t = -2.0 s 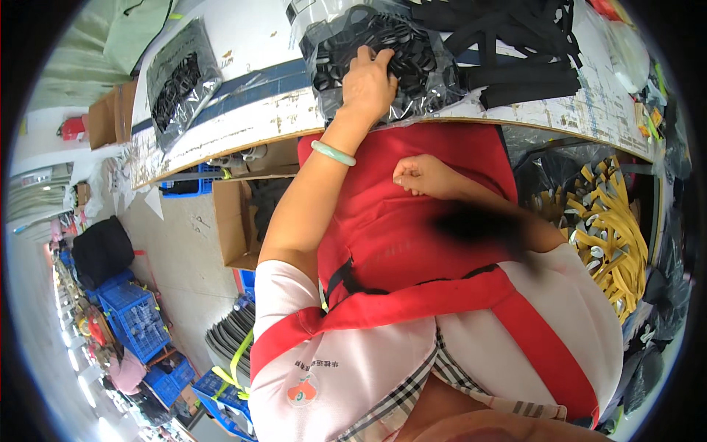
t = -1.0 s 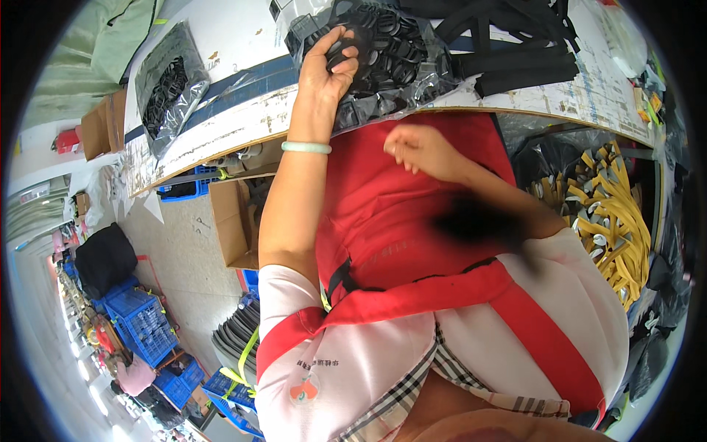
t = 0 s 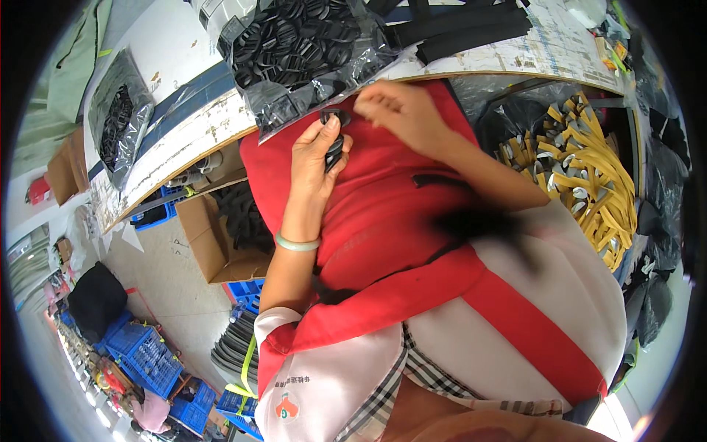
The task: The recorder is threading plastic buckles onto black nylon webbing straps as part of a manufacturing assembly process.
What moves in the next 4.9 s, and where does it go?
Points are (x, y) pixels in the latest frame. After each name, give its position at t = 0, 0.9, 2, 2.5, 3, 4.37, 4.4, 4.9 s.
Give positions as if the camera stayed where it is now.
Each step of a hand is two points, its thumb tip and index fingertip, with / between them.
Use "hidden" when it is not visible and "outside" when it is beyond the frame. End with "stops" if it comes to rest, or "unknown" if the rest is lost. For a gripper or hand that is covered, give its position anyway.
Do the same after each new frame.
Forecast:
handful of black plastic buckles: (333, 155) (338, 160) (317, 155) (323, 175) (327, 175) (311, 215) (315, 210) (315, 195)
black plastic buckle: (335, 118) (358, 134) (337, 128) (330, 137) (330, 131) hidden hidden hidden
black webbing strap: (473, 43) (472, 47) (367, 147) (335, 141) (344, 147) hidden hidden hidden
left hand: (333, 119)/(342, 123) (357, 140)/(359, 142) (337, 141)/(332, 135) (325, 140)/(333, 133) (328, 136)/(326, 129) (315, 180)/(318, 171) (316, 177)/(319, 171) (310, 161)/(323, 167)
right hand: (367, 104)/(363, 104) (454, 46)/(451, 37) (348, 122)/(346, 127) (347, 146)/(341, 142) (345, 140)/(350, 128) (323, 184)/(335, 183) (327, 182)/(337, 181) (448, 66)/(444, 49)

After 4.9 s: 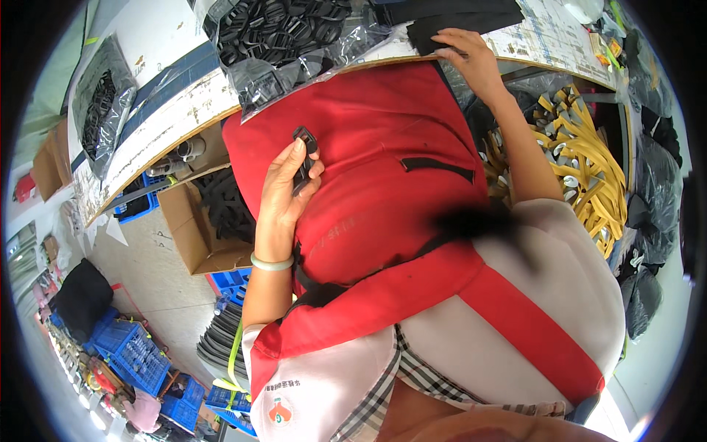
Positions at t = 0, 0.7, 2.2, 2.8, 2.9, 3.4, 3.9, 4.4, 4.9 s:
handful of black plastic buckles: (300, 177) (304, 148) (302, 174) (297, 191) (282, 206) (284, 187) (287, 170) (317, 170) (315, 161)
black plastic buckle: (305, 139) (328, 117) (306, 125) (311, 145) (299, 159) hidden hidden hidden hidden
black plastic buckle: hidden hidden hidden hidden hidden hidden (293, 139) (327, 143) (328, 129)
black webbing strap: (458, 29) (364, 147) (305, 149) (297, 163) (280, 172) hidden hidden hidden hidden
black webbing strap: hidden hidden hidden hidden hidden (465, 28) (465, 28) (465, 28) (408, 69)
left hand: (296, 142)/(309, 148) (332, 130)/(331, 121) (302, 130)/(307, 125) (303, 150)/(303, 140) (289, 171)/(290, 163) (224, 195)/(227, 189) (270, 134)/(293, 134) (318, 137)/(327, 152) (321, 130)/(332, 129)
right hand: (441, 51)/(437, 34) (344, 123)/(346, 131) (331, 135)/(325, 126) (315, 132)/(320, 142) (306, 132)/(312, 143) (270, 195)/(273, 198) (302, 133)/(303, 136) (392, 79)/(390, 65) (403, 77)/(395, 69)

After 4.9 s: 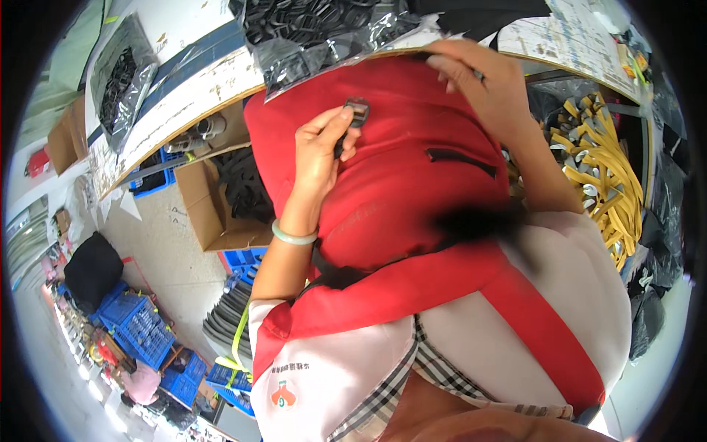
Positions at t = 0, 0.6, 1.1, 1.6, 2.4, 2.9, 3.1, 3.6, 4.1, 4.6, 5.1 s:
handful of black plastic buckles: (340, 144) (331, 133) (335, 136) (334, 149) (310, 139) (185, 256) (216, 226) (312, 149) (321, 138) (328, 130) (322, 132)
black plastic buckle: (356, 113) (354, 99) (356, 101) (348, 111) (342, 115) (206, 225) hidden hidden hidden hidden hidden
black plastic buckle: hidden hidden hidden hidden hidden hidden hidden (338, 131) (348, 121) (358, 103) (352, 106)
black webbing strap: (442, 60) (394, 124) (396, 127) (365, 126) (349, 123) (246, 183) hidden hidden hidden hidden hidden
black webbing strap: hidden hidden hidden hidden hidden hidden hidden (501, 26) (504, 33) (396, 141) (379, 134)
left hand: (348, 113)/(359, 113) (355, 116)/(350, 102) (352, 117)/(350, 105) (341, 117)/(346, 110) (341, 123)/(341, 110) (196, 228)/(196, 214) (241, 187)/(250, 173) (336, 134)/(342, 135) (345, 121)/(352, 128) (357, 116)/(362, 111) (356, 121)/(355, 114)
right hand: (437, 67)/(428, 59) (369, 93)/(366, 108) (369, 96)/(364, 106) (362, 104)/(353, 105) (352, 108)/(352, 102) (332, 121)/(336, 127) (303, 164)/(304, 165) (346, 126)/(347, 131) (485, 58)/(486, 43) (374, 110)/(373, 118) (365, 98)/(357, 104)

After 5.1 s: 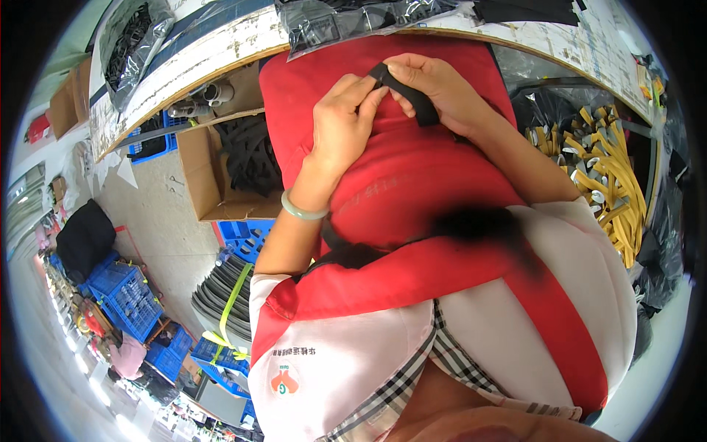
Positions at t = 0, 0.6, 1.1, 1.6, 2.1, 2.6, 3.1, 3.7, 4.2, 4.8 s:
handful of black plastic buckles: (344, 97) (336, 99) (342, 104) (337, 108) (303, 134) (311, 143) (318, 151) hidden hidden hidden
black plastic buckle: (378, 75) (372, 77) (378, 85) (378, 94) (344, 121) hidden hidden hidden hidden hidden
black plastic buckle: hidden hidden hidden hidden hidden hidden (357, 99) (352, 87) (364, 89) (376, 93)
black webbing strap: (415, 98) (385, 103) (383, 104) (374, 111) (338, 144) hidden hidden hidden hidden hidden
black webbing strap: hidden hidden hidden hidden hidden hidden hidden outside (518, 6) (522, 8)
left hand: (381, 90)/(380, 83) (362, 77)/(368, 73) (373, 90)/(372, 80) (365, 95)/(367, 85) (332, 123)/(336, 113) (248, 183)/(210, 148) (341, 127)/(338, 91) (356, 89)/(358, 84) (367, 94)/(371, 87) (375, 96)/(379, 95)
right hand: (395, 67)/(383, 73) (394, 84)/(393, 85) (385, 81)/(392, 84) (385, 83)/(385, 94) (349, 114)/(353, 122) (337, 115)/(338, 118) (363, 94)/(361, 102) (474, 4)/outside outside outside

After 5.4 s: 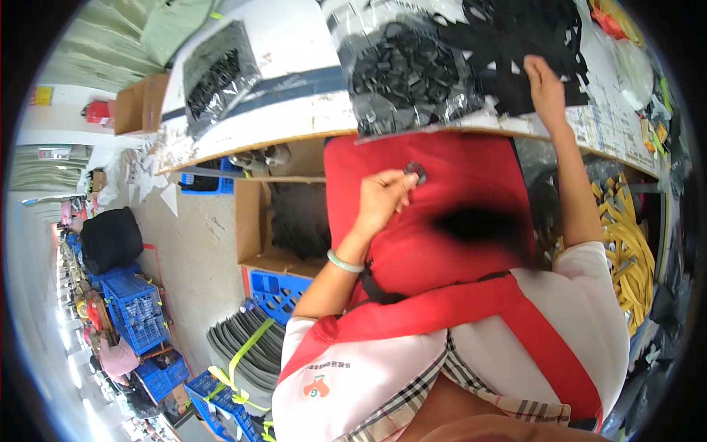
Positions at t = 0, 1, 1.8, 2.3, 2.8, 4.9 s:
black plastic buckle: (415, 173) (410, 157) (411, 164) (407, 161) (410, 167) hidden
black webbing strap: (530, 94) (440, 182) (435, 185) (416, 166) (410, 172) hidden
left hand: (414, 178)/(413, 185) (409, 172)/(405, 164) (408, 176)/(407, 169) (399, 165)/(406, 164) (402, 174)/(404, 165) (389, 158)/(388, 152)
right hand: (526, 68)/(525, 62) (423, 156)/(420, 160) (417, 158)/(411, 151) (426, 166)/(419, 159) (418, 161)/(413, 156) (407, 144)/(403, 146)

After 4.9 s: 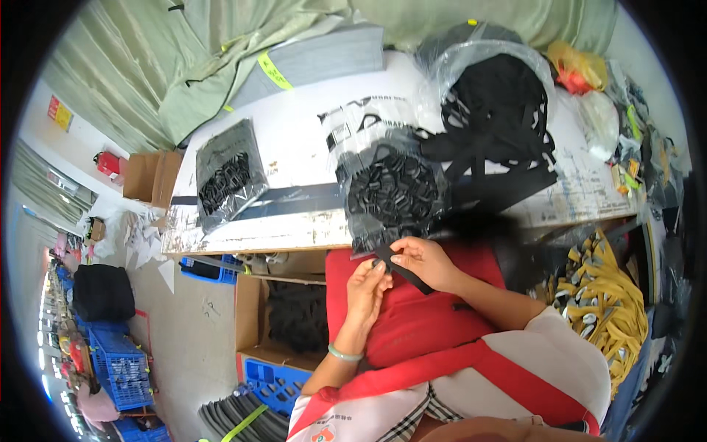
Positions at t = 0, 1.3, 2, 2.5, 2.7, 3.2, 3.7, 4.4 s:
black plastic buckle: (380, 262) (375, 267) (380, 268) (384, 276) (382, 274) (381, 272) (372, 310) hidden
black webbing strap: (408, 274) (408, 282) (398, 279) (392, 282) (393, 282) (389, 281) (375, 293) hidden
left hand: (382, 267)/(381, 262) (377, 275)/(373, 264) (382, 279)/(379, 272) (375, 277)/(382, 277) (375, 276)/(378, 271) (378, 278)/(377, 271) (361, 311)/(363, 305) (404, 203)/(382, 174)
right hand: (397, 256)/(394, 257) (387, 264)/(385, 271) (386, 261)/(383, 255) (390, 277)/(386, 273) (392, 275)/(388, 274) (392, 276)/(392, 269) (384, 273)/(387, 281) (392, 299)/(394, 298)

